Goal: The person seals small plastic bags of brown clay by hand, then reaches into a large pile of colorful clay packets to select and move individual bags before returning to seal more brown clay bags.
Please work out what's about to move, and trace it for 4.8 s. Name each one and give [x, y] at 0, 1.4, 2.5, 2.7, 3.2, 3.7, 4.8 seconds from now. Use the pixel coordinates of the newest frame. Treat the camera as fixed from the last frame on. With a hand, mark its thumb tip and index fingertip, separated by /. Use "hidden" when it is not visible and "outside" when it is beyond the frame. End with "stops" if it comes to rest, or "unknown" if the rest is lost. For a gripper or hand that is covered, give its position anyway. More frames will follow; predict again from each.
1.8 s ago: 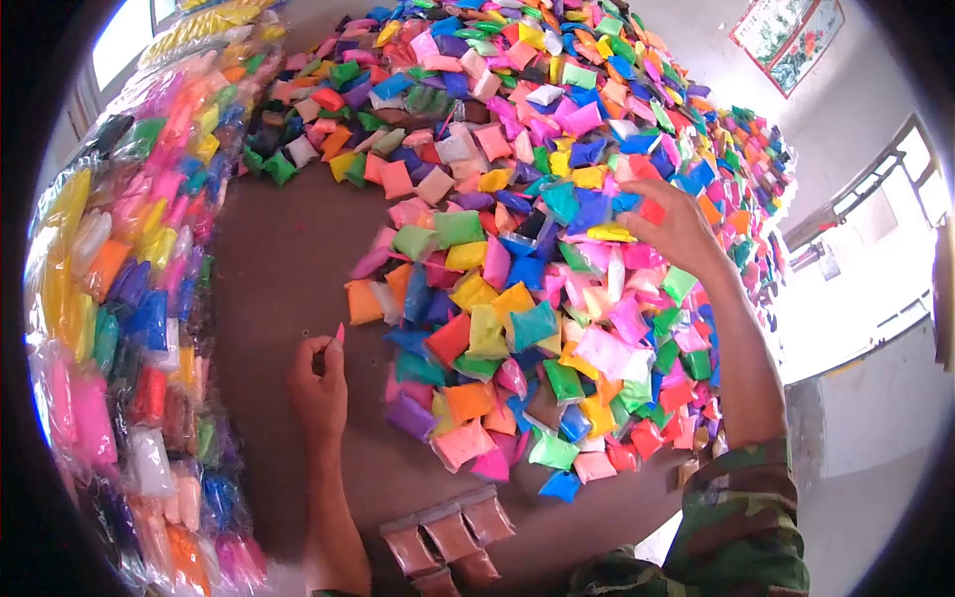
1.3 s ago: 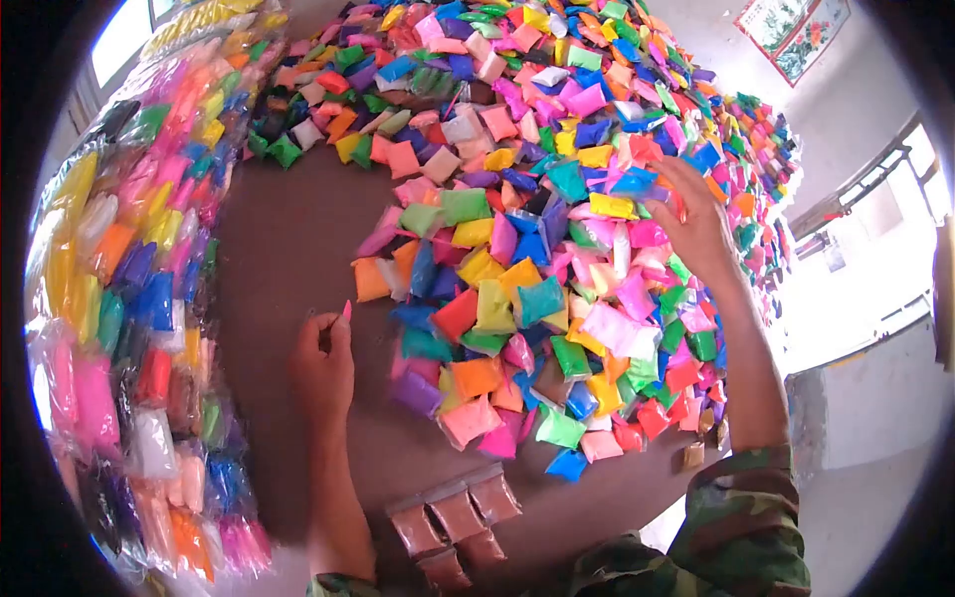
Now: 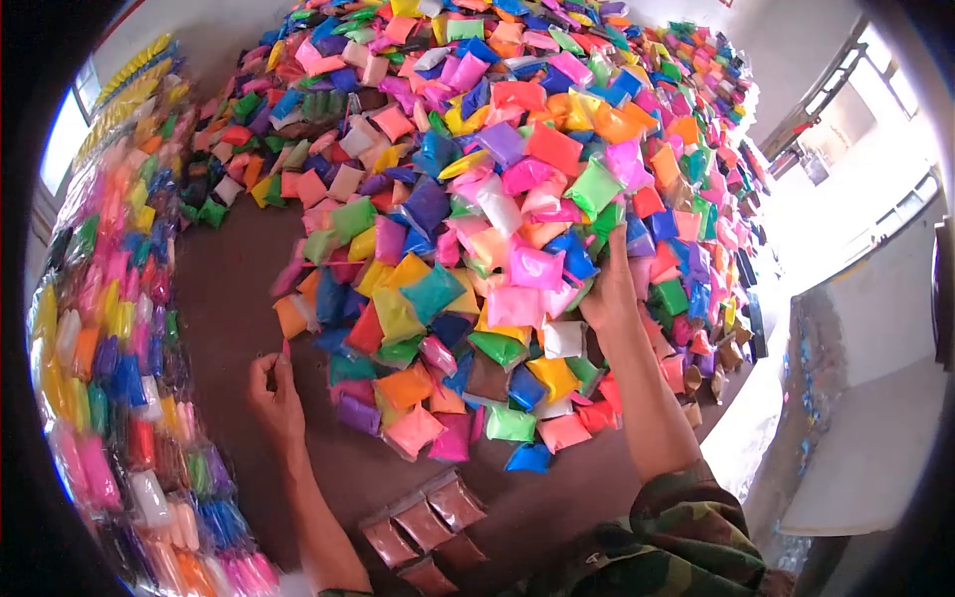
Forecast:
tan clay packet: hidden hidden [454, 120] [454, 120] [454, 120] [390, 95] [470, 163]
right hand: [621, 224]/[588, 213] [382, 140]/[395, 98] [477, 253]/[458, 207] [475, 253]/[462, 213] [470, 156]/[490, 118] [375, 117]/[393, 90] [477, 179]/[476, 155]

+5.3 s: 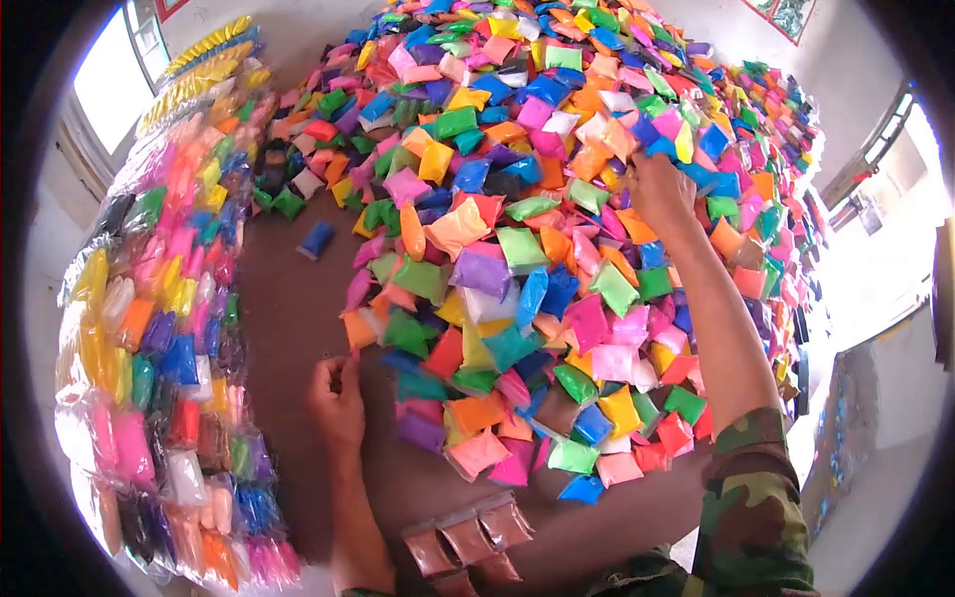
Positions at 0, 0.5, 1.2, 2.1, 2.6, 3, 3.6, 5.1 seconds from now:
tan clay packet: hidden hidden [649, 154] [778, 391] [770, 392] [771, 392] [771, 392] hidden
right hand: [632, 174]/[635, 169] [612, 186]/[625, 172] [655, 131]/[652, 133] [776, 369]/[787, 361] [797, 361]/[805, 351] [650, 303]/[657, 315] [650, 194]/[627, 206] [592, 276]/[569, 249]

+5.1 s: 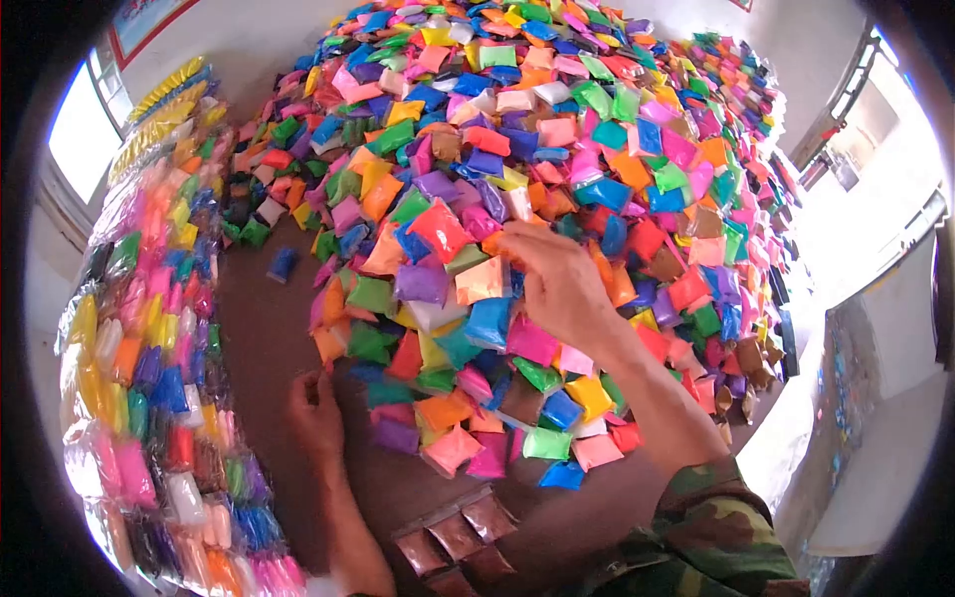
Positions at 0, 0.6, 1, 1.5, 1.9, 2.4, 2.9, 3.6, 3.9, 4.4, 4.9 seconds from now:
tan clay packet: [445, 145] [439, 149] [479, 140] [667, 414] [701, 454] [744, 397] hidden hidden hidden hidden hidden
tan clay packet: [666, 264] [666, 264] [666, 264] [666, 264] [666, 264] [666, 264] [666, 264] [640, 221] [564, 195] [693, 242] [708, 241]
right hand: [533, 263]/[506, 240] [447, 162]/[443, 147] [504, 149]/[504, 145] [684, 410]/[671, 376] [707, 451]/[712, 435] [752, 396]/[759, 384] [684, 313]/[689, 295] [639, 197]/[632, 195] [573, 178]/[562, 163] [718, 243]/[715, 239] [719, 245]/[722, 238]

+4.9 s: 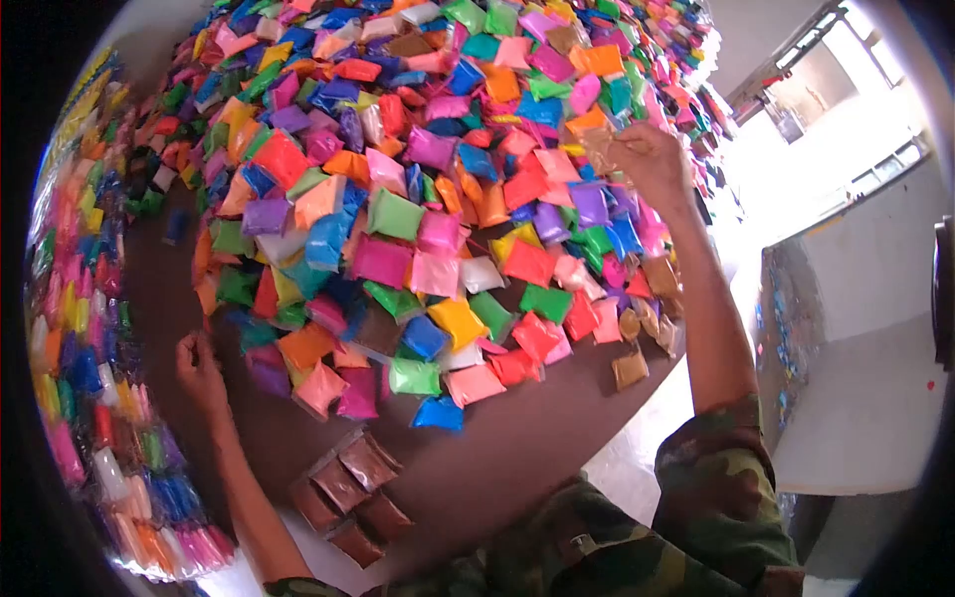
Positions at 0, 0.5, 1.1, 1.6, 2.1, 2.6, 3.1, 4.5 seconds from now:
tan clay packet: [600, 149] [628, 345] [625, 368] [625, 368] [625, 368] [625, 368] [625, 368] hidden
right hand: [608, 149]/[615, 144] [603, 379]/[608, 350] [562, 200]/[574, 193] [466, 90]/[486, 97] [371, 54]/[432, 7] [444, 161]/[455, 117] [590, 173]/[615, 154] [538, 174]/[546, 157]

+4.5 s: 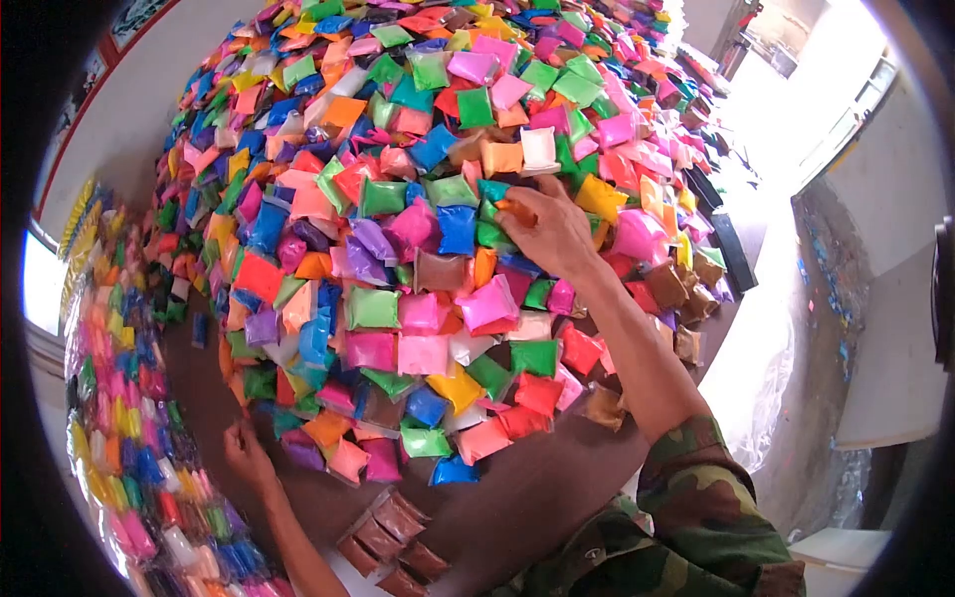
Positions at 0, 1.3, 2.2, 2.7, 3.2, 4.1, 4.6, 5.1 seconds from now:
tan clay packet: [467, 151] hidden [431, 211] [414, 235] [469, 192] [484, 162] [578, 242] [635, 335]
white clay packet: [539, 148] [517, 151] [464, 211] [405, 314] stops
right hand: [504, 217]/[510, 195] [506, 190]/[502, 175] [476, 231]/[468, 216] [439, 239]/[446, 217] [457, 193]/[452, 166] [487, 176]/[485, 158] [607, 249]/[577, 227] [657, 352]/[642, 325]

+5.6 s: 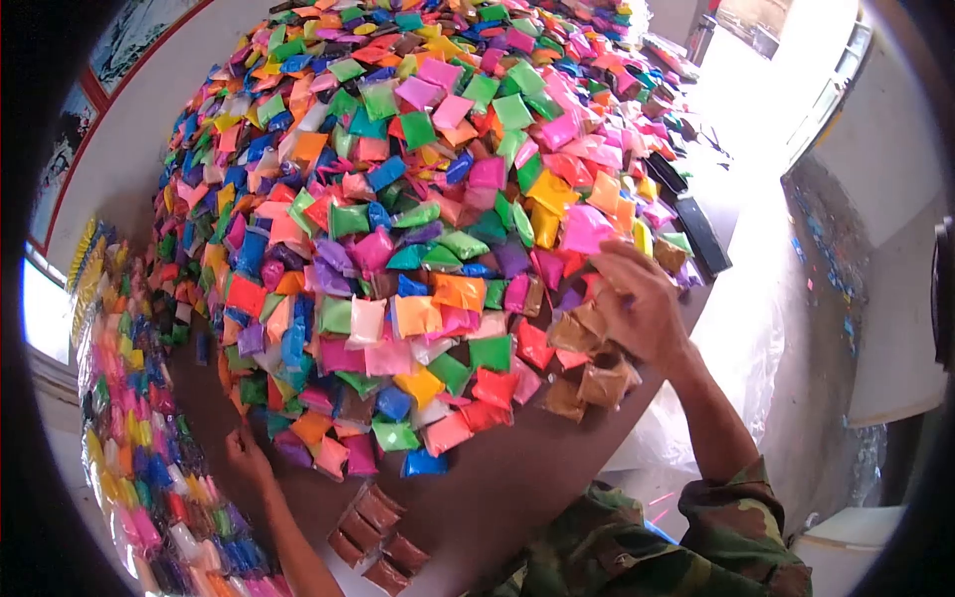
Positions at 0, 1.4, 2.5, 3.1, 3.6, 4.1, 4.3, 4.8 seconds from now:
dark brown clay packet: hidden hidden [277, 159] [303, 226] [326, 285] [328, 293] [343, 311] [425, 505]
right hand: [604, 289]/[599, 261] [417, 135]/[430, 135] [304, 126]/[309, 133] [299, 165]/[299, 182] [345, 228]/[346, 209] [341, 286]/[328, 261] [364, 301]/[365, 288] [432, 490]/[406, 477]

